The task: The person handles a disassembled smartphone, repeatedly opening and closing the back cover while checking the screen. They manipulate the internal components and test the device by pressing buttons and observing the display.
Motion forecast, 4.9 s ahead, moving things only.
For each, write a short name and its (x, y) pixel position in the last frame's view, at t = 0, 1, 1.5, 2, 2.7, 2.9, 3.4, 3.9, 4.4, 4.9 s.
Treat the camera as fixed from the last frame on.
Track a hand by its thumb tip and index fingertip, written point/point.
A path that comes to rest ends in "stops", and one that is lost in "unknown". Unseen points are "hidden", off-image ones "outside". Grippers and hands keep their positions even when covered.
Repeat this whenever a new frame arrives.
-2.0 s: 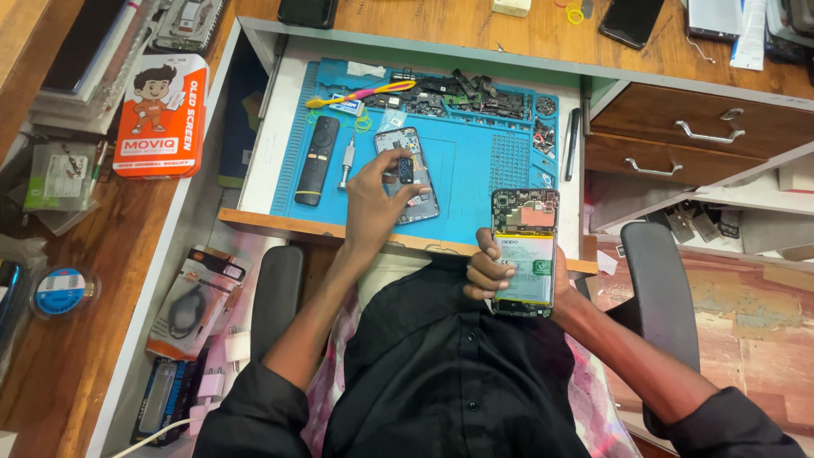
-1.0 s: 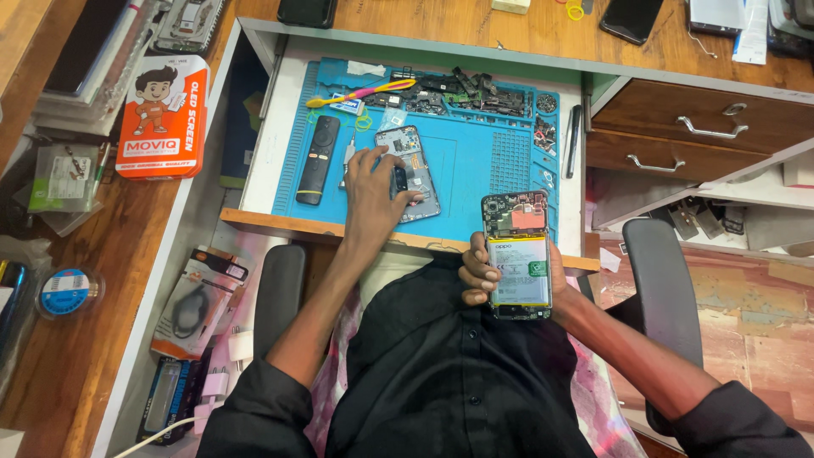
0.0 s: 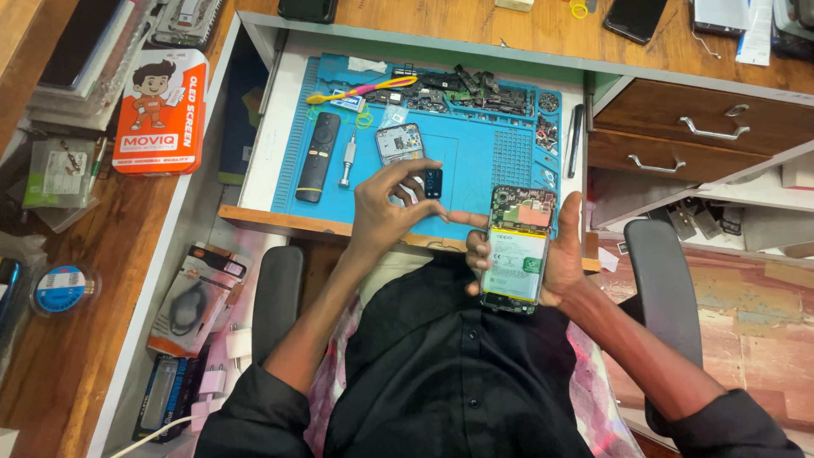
smartphone with exposed battery: (516, 249) (492, 256) stops
small camera lens cover: (432, 183) (473, 217) (473, 221) (472, 225) (473, 219) (467, 223) (475, 221) stops
left hand: (448, 209)/(437, 165) (487, 245)/(481, 197) (476, 247)/(483, 191) (465, 249)/(485, 212) (464, 241)/(474, 204) (461, 242)/(478, 204) (478, 246)/(479, 205) (482, 239)/(483, 197) stops
right hand: (589, 195)/(452, 216) (551, 200)/(451, 215) (551, 202)/(464, 236) (553, 199)/(459, 223) (550, 200)/(462, 223) (544, 200)/(463, 230) (543, 202)/(464, 231) (547, 200)/(462, 225) stops

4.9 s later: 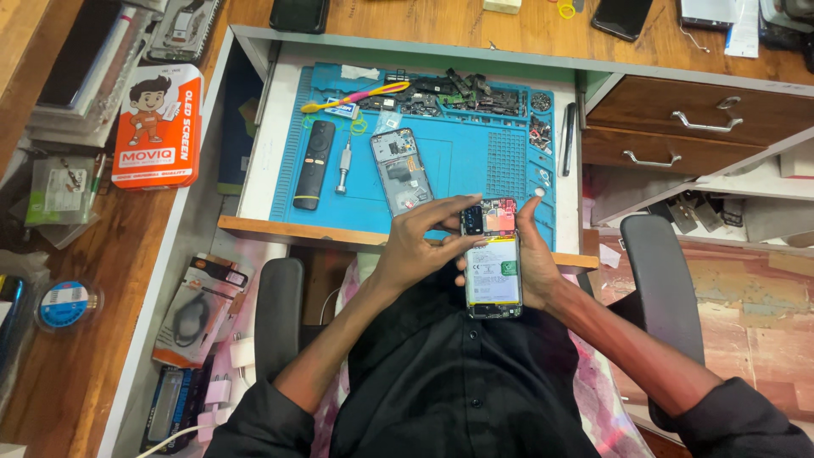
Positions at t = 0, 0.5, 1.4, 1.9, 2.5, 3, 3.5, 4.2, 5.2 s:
left hand: (480, 242)/(478, 194) (470, 224)/(473, 200) (473, 223)/(475, 193) (471, 221)/(476, 195) (473, 242)/(475, 195) stops

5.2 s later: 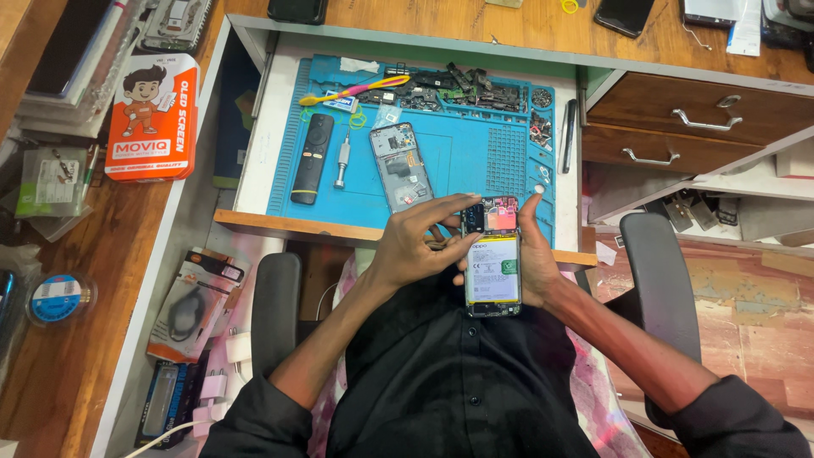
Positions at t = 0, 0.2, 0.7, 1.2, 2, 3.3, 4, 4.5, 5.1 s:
smartphone with exposed battery: (492, 256) (492, 256) (491, 257) (491, 257) (491, 259) (498, 251) (487, 207) (466, 216) (441, 206)
small camera lens cover: (473, 218) (473, 219) (471, 220) (472, 221) (472, 222) (399, 191) stops
left hand: (475, 241)/(476, 195) (475, 240)/(475, 196) (474, 241)/(474, 199) (474, 243)/(475, 199) (477, 242)/(474, 200) (397, 200)/(401, 183) (448, 202)/(476, 195) (448, 200)/(468, 185) (445, 201)/(449, 184)
right hand: (541, 197)/(453, 222) (541, 198)/(454, 223) (541, 198)/(457, 226) (540, 199)/(456, 223) (540, 200)/(461, 227) (560, 190)/(453, 208) (504, 218)/(512, 169) (504, 219)/(490, 183) (498, 228)/(477, 184)

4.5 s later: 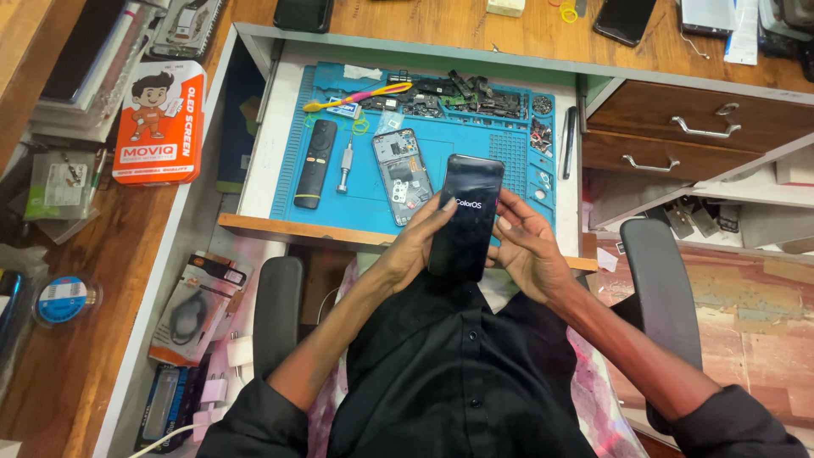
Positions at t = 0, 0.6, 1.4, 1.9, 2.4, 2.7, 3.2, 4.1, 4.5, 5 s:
smartphone with exposed battery: (466, 218) (440, 208) (445, 211) (450, 215) (450, 216) (452, 216) (478, 210) (464, 214) (459, 217) (458, 219)
left hand: (447, 202)/(468, 188) (444, 203)/(448, 187) (452, 212)/(450, 183) (456, 218)/(453, 185) (458, 219)/(456, 188) (459, 219)/(455, 187) (496, 216)/(486, 184) (472, 216)/(470, 191) (466, 206)/(469, 186) (468, 208)/(468, 190)
right hand: (502, 220)/(489, 185) (497, 229)/(476, 186) (476, 234)/(470, 203) (468, 241)/(470, 214) (468, 242)/(470, 213) (471, 243)/(471, 212) (472, 241)/(489, 204) (469, 253)/(474, 217) (470, 249)/(473, 212) (468, 250)/(470, 209)

